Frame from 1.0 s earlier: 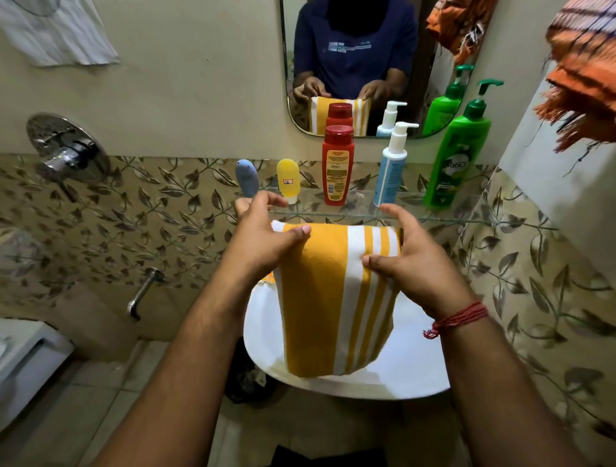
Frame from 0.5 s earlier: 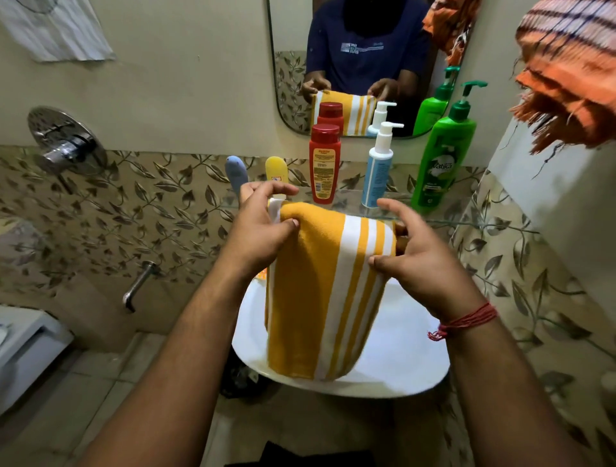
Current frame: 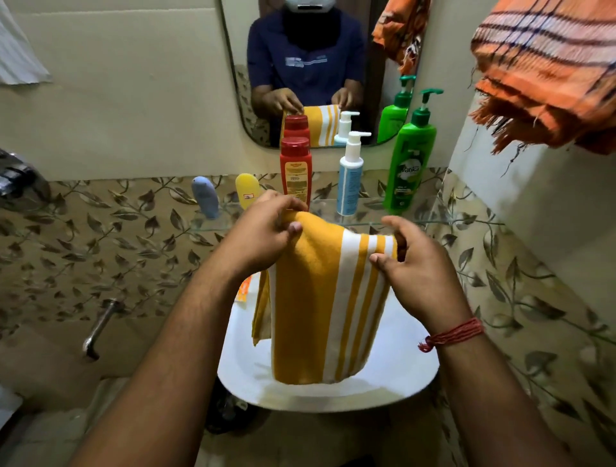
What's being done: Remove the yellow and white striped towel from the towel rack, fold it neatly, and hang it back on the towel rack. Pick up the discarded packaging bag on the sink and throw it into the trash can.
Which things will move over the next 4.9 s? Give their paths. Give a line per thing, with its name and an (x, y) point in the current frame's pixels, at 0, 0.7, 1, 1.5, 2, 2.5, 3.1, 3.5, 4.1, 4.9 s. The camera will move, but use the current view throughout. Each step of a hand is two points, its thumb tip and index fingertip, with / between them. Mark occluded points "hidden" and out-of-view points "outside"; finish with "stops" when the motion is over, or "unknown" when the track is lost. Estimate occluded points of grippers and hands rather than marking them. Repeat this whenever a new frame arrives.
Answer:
yellow and white striped towel: (323, 299) (367, 259) (453, 198) hidden hidden outside hidden hidden hidden hidden
left hand: (305, 221)/(310, 202) (418, 166)/(452, 147) outside unknown
right hand: (371, 254)/(380, 214) (498, 260)/(504, 182) unknown

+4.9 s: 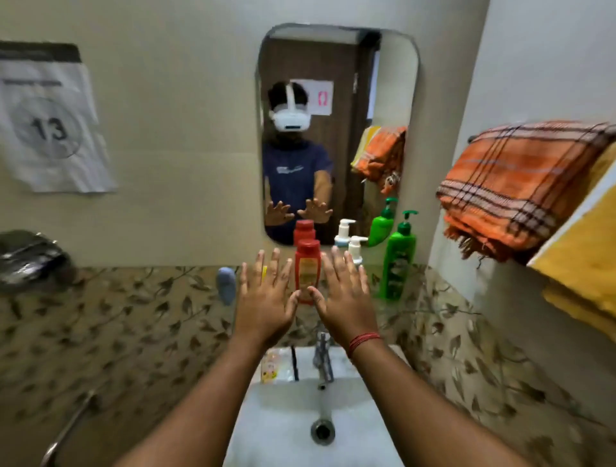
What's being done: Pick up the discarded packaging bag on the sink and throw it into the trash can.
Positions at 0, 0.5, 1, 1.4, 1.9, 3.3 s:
orange wrapper: hidden (242, 372) (242, 372) (242, 372) (234, 375) outside
pale printed sachet with black edge: (279, 366) (279, 366) (279, 366) (279, 366) (277, 362) outside
left hand: (297, 290)/(287, 258) (258, 392)/(244, 362) (240, 384)/(223, 366) (241, 383)/(226, 383) (229, 391)/(228, 398) outside
right hand: (313, 286)/(326, 254) (278, 397)/(289, 364) (268, 389)/(283, 367) (285, 369)/(284, 386) (282, 377)/(278, 379) outside

